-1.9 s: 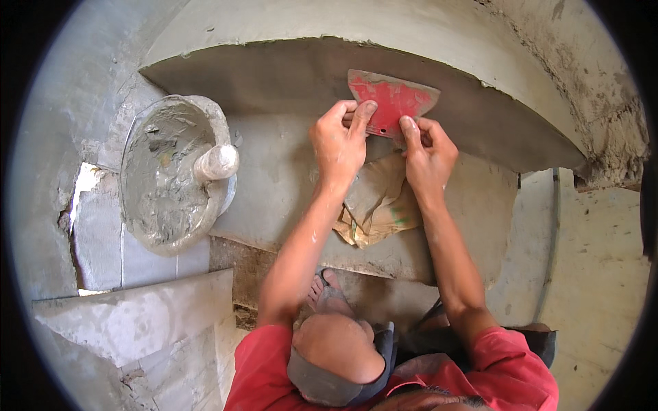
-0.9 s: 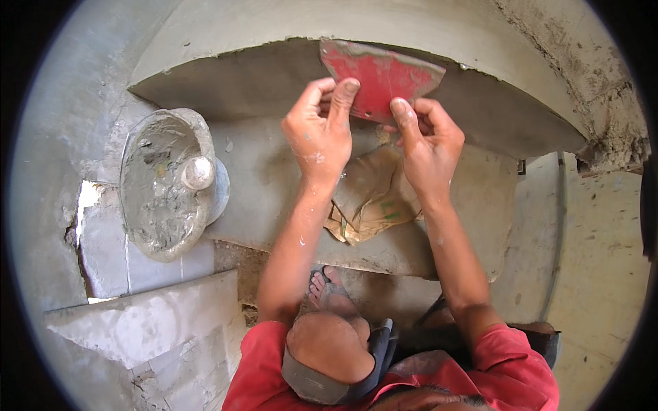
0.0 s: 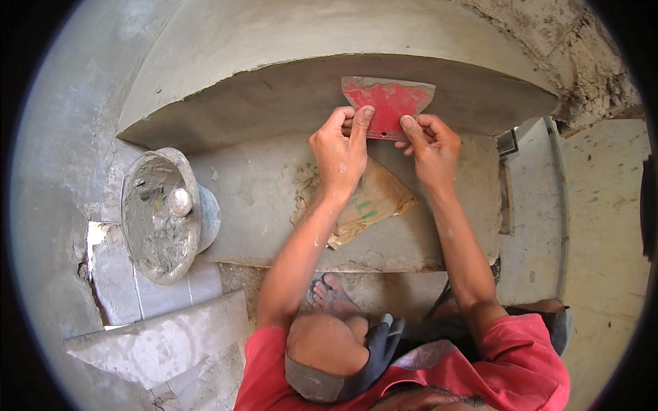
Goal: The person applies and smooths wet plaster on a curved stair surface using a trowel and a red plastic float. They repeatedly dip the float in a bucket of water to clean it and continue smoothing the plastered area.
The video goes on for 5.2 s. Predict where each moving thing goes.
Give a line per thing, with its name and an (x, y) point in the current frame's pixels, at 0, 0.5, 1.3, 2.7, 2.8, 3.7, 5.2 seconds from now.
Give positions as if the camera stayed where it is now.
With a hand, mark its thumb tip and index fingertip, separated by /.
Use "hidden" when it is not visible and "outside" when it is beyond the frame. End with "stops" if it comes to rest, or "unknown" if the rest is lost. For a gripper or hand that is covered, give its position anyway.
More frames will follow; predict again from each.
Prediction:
red plastic float: (388, 105) (378, 91) (345, 112) (270, 112) (249, 95) (236, 98) (275, 98)
left hand: (373, 102)/(362, 118) (358, 94)/(351, 111) (322, 114)/(325, 129) (247, 121)/(257, 124) (231, 111)/(240, 113) (215, 112)/(227, 112) (251, 101)/(259, 107)
right hand: (402, 113)/(402, 121) (399, 105)/(399, 114) (357, 122)/(360, 131) (282, 122)/(293, 132) (264, 111)/(277, 118) (249, 111)/(264, 120) (288, 106)/(301, 117)

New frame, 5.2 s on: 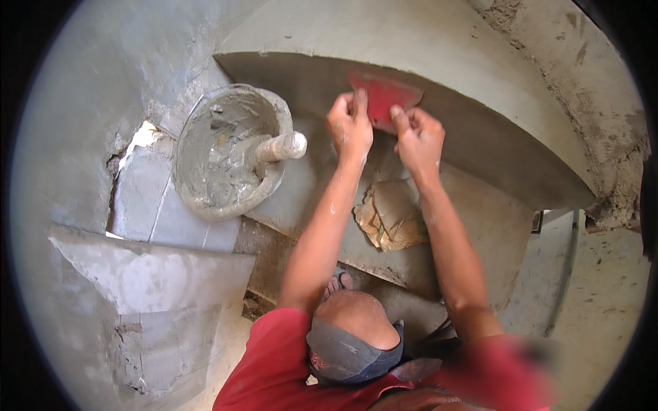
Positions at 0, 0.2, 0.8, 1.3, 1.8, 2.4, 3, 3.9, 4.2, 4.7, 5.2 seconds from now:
red plastic float: (383, 100) (383, 116) (375, 94) (336, 88) (405, 96) (345, 86) (338, 79) (506, 150) (517, 184) (490, 114) (501, 84)
left hand: (363, 91)/(363, 100) (363, 109)/(363, 117) (353, 94)/(361, 102) (341, 115)/(352, 115) (384, 119)/(394, 106) (319, 116)/(332, 92) (315, 105)/(335, 84) (494, 179)/(486, 144) (482, 181)/(477, 152) (440, 146)/(423, 106) unknown
right hand: (394, 112)/(398, 127) (392, 131)/(396, 147) (391, 111)/(399, 127) (344, 107)/(350, 107) (408, 113)/(410, 113) (351, 110)/(359, 111) (347, 99)/(355, 107) (496, 161)/(501, 157) (515, 200)/(528, 185) (500, 118)/(501, 109) (511, 85)/(504, 72)

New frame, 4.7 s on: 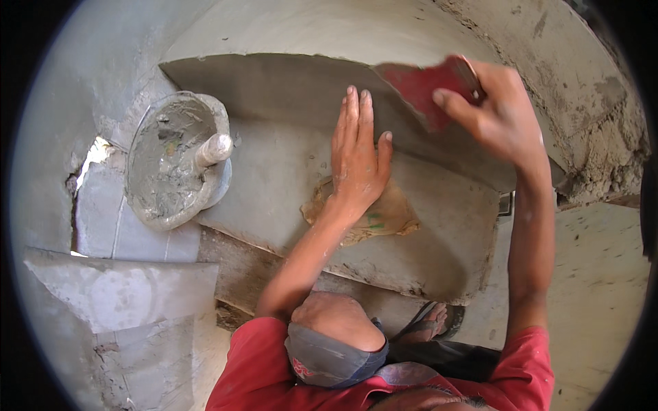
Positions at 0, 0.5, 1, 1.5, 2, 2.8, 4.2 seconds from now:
red plastic float: (429, 89) (440, 57) (462, 124) (450, 200) (435, 219) (433, 218) (430, 215)
right hand: (444, 95)/(446, 86) (453, 57)/(445, 45) (470, 126)/(471, 118) (461, 209)/(461, 201) (441, 213)/(439, 210) (445, 205)/(452, 188) (412, 73)/(407, 61)

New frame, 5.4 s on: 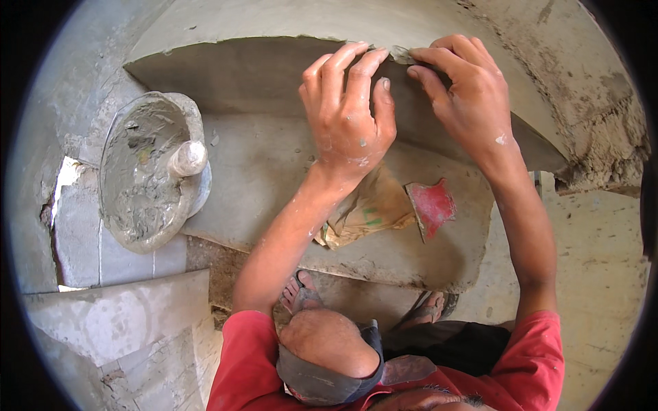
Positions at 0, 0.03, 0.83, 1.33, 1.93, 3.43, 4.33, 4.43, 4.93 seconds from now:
left hand: (381, 81)/(381, 52) (380, 80)/(381, 51) (399, 62)/(403, 52) (399, 65)/(403, 52) (402, 63)/(407, 54) (353, 155)/(348, 132) (395, 95)/(391, 62) (395, 98)/(392, 61) (395, 102)/(395, 60)
right hand: (423, 67)/(419, 56) (423, 67)/(419, 56) (430, 67)/(422, 48) (429, 66)/(422, 48) (452, 84)/(435, 47) (366, 145)/(364, 136) (416, 51)/(416, 47) (416, 44)/(415, 38) (443, 55)/(432, 38)

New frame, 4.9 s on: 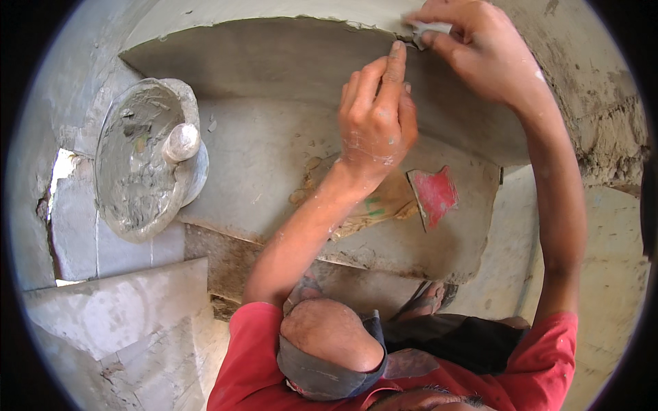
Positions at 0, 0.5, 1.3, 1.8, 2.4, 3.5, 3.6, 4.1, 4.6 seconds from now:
red plastic float: (432, 195) (432, 195) (432, 195) (435, 192) (439, 190) (461, 215) (467, 215) (318, 65) (162, 148)
left hand: (398, 89)/(399, 46) (385, 57)/(396, 27) (397, 129)/(400, 95) (375, 204)/(366, 170) (288, 258)/(268, 230) (282, 247)/(250, 221) (275, 245)/(241, 225) (254, 266)/(230, 260) (257, 268)/(238, 262)
right hand: (450, 41)/(438, 24) (455, 73)/(452, 55) (456, 171)/(456, 150) (439, 203)/(455, 165) (444, 199)/(455, 166) (488, 211)/(475, 184) (491, 208)/(483, 188) (406, 45)/(397, 23) (151, 134)/(164, 130)

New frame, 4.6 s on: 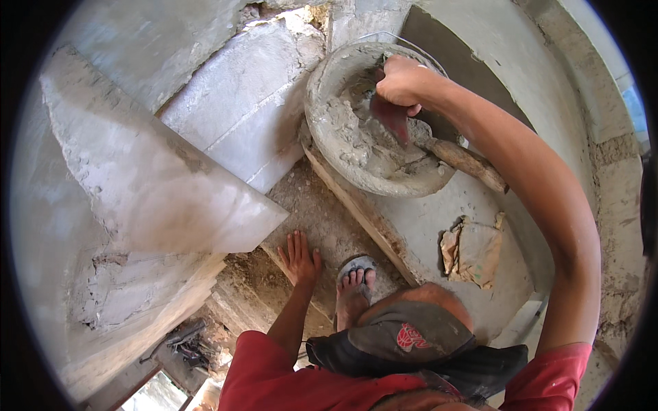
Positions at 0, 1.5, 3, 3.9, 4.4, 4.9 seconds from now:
red plastic float: (391, 115) (595, 214) (569, 172) (594, 245) (593, 219) (584, 231)
crumpled brown paper: (473, 252) (473, 252) (473, 252) (477, 266) (471, 276) (471, 276)
left hand: (315, 250)/(302, 233) (300, 245)/(287, 230) (426, 241)/(429, 215) (473, 278)/(495, 248) (504, 243)/(528, 228) (506, 215)/(528, 198)
right hand: (384, 92)/(391, 100) (592, 226)/(591, 204) (576, 175)/(565, 162) (596, 257)/(596, 238) (594, 222)/(594, 205) (586, 234)/(582, 219)

